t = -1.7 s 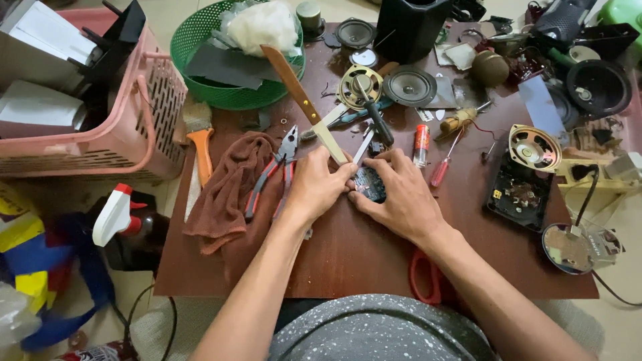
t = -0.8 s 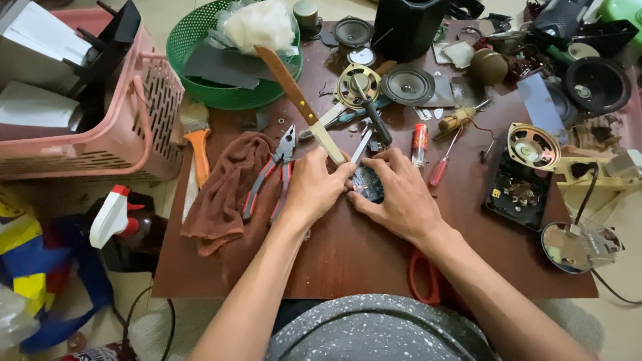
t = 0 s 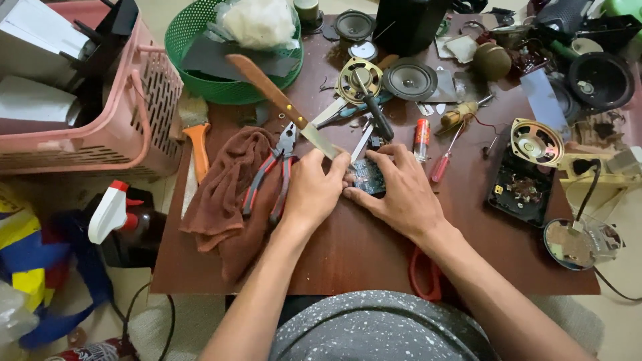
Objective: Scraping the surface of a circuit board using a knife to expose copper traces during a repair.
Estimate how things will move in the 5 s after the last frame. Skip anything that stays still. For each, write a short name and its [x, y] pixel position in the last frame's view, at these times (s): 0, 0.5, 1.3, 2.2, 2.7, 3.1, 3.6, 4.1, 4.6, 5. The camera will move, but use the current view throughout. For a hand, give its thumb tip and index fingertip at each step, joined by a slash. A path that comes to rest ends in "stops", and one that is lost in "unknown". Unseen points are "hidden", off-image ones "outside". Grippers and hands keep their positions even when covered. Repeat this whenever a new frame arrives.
wooden-handled knife: [292, 112] [295, 119] [304, 118] [299, 121] [287, 128] [299, 120] stops
left hand: [350, 155]/[345, 162] [351, 172]/[349, 166] [348, 172]/[347, 167] [349, 170]/[349, 167] [345, 170]/[342, 169] [349, 172]/[348, 168] stops

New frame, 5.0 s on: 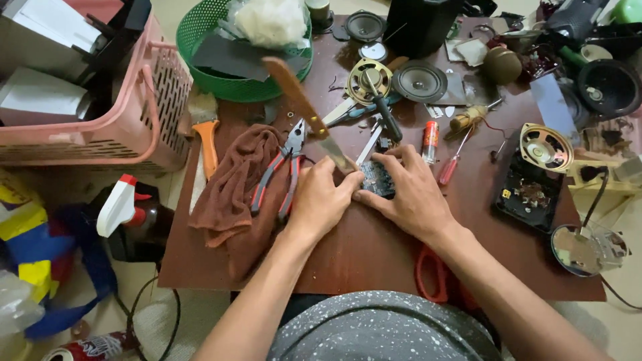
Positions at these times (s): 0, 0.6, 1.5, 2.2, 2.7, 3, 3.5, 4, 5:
wooden-handled knife: [313, 119] [312, 121] [305, 124] [315, 117] [316, 121] [312, 120] [312, 119] [317, 115] [315, 169]

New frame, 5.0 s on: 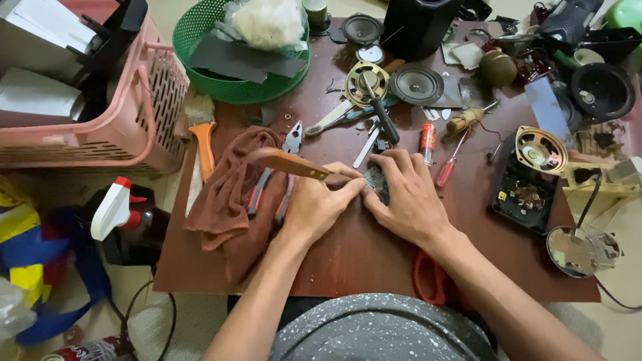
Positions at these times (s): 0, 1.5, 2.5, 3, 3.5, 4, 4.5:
wooden-handled knife: [313, 171] [302, 154] [302, 154] [299, 163] [297, 166] [297, 160] [287, 155]
left hand: [364, 179]/[365, 176] [354, 174]/[355, 172] [353, 171]/[354, 172] [358, 170]/[354, 170] [358, 167]/[358, 168] [351, 173]/[346, 166] [351, 176]/[350, 169]

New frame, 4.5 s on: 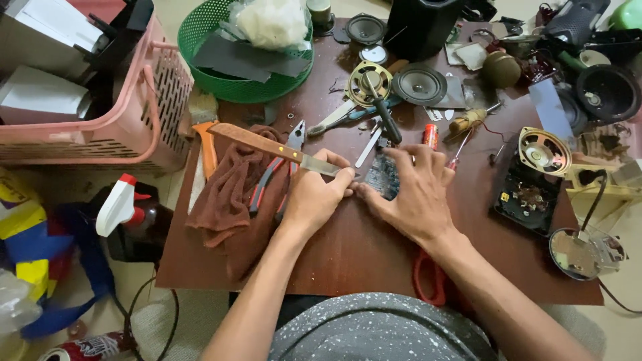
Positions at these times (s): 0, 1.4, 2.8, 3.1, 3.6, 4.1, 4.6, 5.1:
wooden-handled knife: [289, 153] [298, 143] [302, 135] [302, 135] [303, 134] [308, 133] stops
right hand: [366, 191]/[384, 154] [365, 192]/[367, 155] stops

